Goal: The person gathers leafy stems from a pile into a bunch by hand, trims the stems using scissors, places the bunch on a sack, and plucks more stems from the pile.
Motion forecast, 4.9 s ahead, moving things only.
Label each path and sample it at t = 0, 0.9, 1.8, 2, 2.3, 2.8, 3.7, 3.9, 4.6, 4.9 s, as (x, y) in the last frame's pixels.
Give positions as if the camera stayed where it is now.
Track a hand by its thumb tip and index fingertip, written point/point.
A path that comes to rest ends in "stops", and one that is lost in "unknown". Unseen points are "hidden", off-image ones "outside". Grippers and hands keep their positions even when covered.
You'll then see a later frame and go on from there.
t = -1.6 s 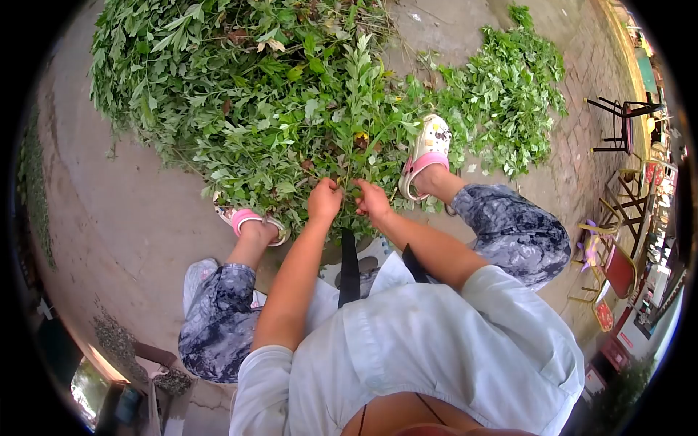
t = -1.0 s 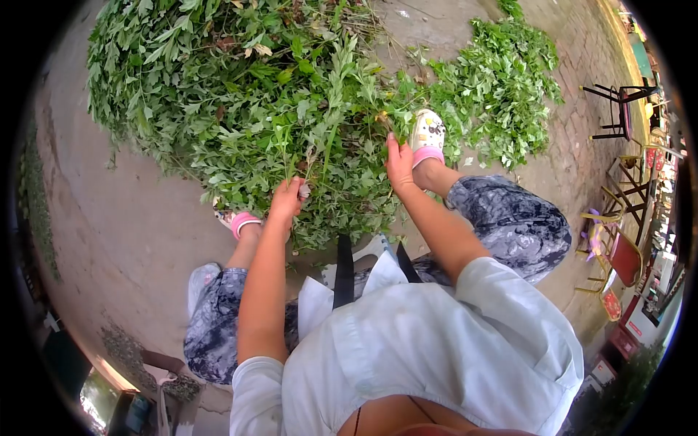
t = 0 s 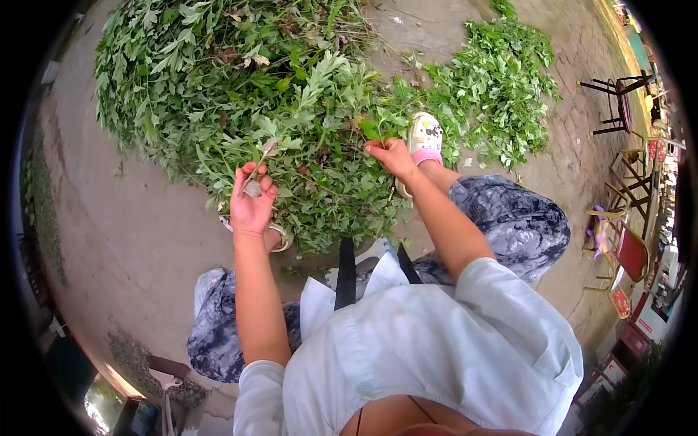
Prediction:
thin grass-like stalk: (260, 166) (189, 174) (232, 156) (163, 187) hidden hidden hidden hidden hidden hidden
bunch of leafy stems: hidden hidden hidden hidden hidden hidden (279, 150) (287, 157) (319, 134) (311, 143)
leafy stem with a yellow leaf: (349, 109) (345, 112) (317, 133) (321, 123) (332, 111) (322, 105) (340, 112) stops
left hand: (239, 171)/(254, 159) (200, 210)/(194, 200) (245, 167)/(246, 171) (171, 208)/(177, 214) (198, 350)/(202, 350) (164, 287)/(158, 280) (296, 215)/(294, 207) (320, 204)/(321, 199) (332, 210)/(332, 202) (320, 220)/(319, 221)
right hand: (368, 149)/(367, 148) (354, 143)/(347, 139) (323, 189)/(313, 189) (325, 170)/(317, 172) (340, 133)/(331, 135) (324, 125)/(327, 129) (345, 151)/(314, 154) (327, 196)/(296, 179) (337, 196)/(313, 185) (324, 198)/(320, 211)

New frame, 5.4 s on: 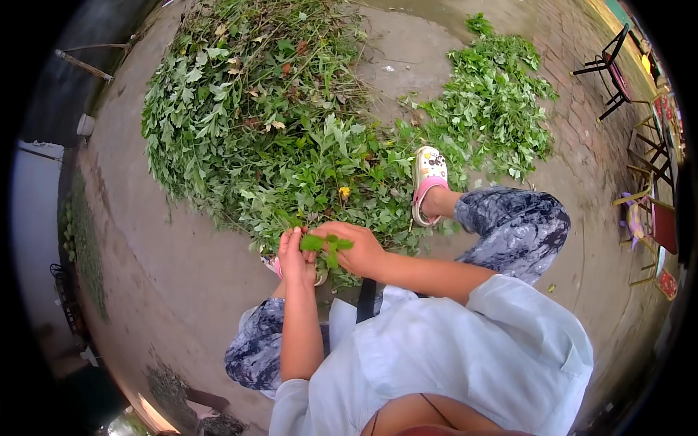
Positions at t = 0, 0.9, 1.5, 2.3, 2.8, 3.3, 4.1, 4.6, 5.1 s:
bunch of leafy stems: (311, 218) (302, 193) (280, 208) (240, 220) (248, 217) (245, 201) (234, 205) (224, 204) (216, 209)
leafy stem with a yellow leaf: (340, 158) (339, 149) (325, 147) stops
left hand: (295, 228)/(295, 228) (307, 225)/(313, 225) (280, 225)/(292, 211) (233, 217)/(229, 215) (243, 223)/(243, 213) (265, 215)/(289, 218) (247, 211)/(259, 229) (230, 203)/(245, 219) (226, 204)/(235, 220)
right hand: (328, 247)/(316, 232) (344, 164)/(347, 163) (303, 231)/(295, 224) (257, 259)/(270, 269) (283, 263)/(295, 271) (274, 238)/(282, 248) (265, 237)/(262, 228) (283, 244)/(279, 228) (287, 195)/(284, 185)

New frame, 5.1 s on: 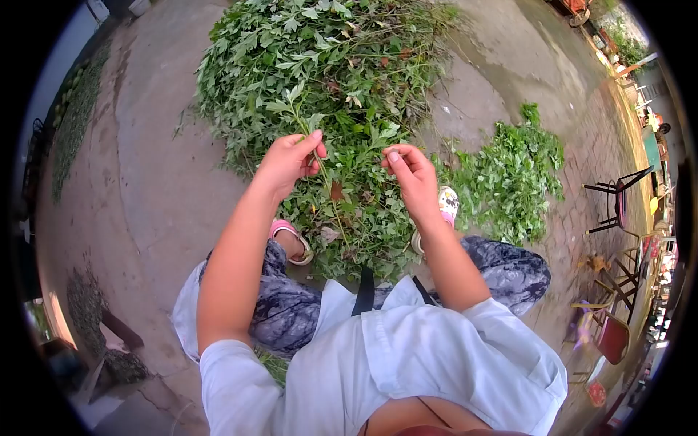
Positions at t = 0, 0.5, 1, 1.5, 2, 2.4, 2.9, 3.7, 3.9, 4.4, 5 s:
bunch of leafy stems: (306, 131) (317, 131) (309, 132) (270, 120) (279, 126) (276, 126) (284, 127) (319, 135) (286, 123) (261, 112) (306, 120)
leafy stem with a yellow leaf: (380, 142) (380, 142) (380, 142) (380, 142) (374, 143) (414, 157) (373, 187) (361, 139) (359, 133) (345, 168) (345, 136)
left hand: (320, 132)/(318, 152) (327, 137)/(326, 161) (314, 133)/(312, 157) (280, 141)/(281, 128) (269, 135)/(294, 146) (285, 148)/(290, 144) (293, 142)/(306, 150) (341, 161)/(341, 155) (317, 144)/(321, 149) (287, 128)/(293, 136) (331, 141)/(324, 152)
right hand: (388, 156)/(384, 148) (346, 209)/(338, 217) (388, 175)/(366, 187) (395, 201)/(395, 202) (361, 146)/(362, 152) (407, 163)/(403, 164) (378, 201)/(373, 204) (356, 163)/(347, 168) (350, 155)/(346, 145) (329, 190)/(321, 184) (346, 164)/(334, 169)

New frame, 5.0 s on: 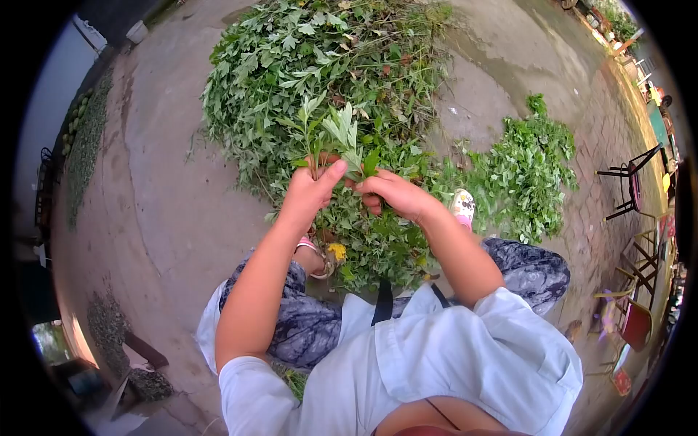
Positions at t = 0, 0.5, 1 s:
bunch of leafy stems: (314, 142) (294, 140) (285, 133)
leafy stem with a yellow leaf: (354, 155) (320, 171) (310, 167)
left hand: (340, 161)/(335, 172) (316, 153)/(314, 164) (304, 144)/(298, 164)
right hand: (358, 182)/(347, 187) (344, 205)/(341, 223) (372, 194)/(364, 172)

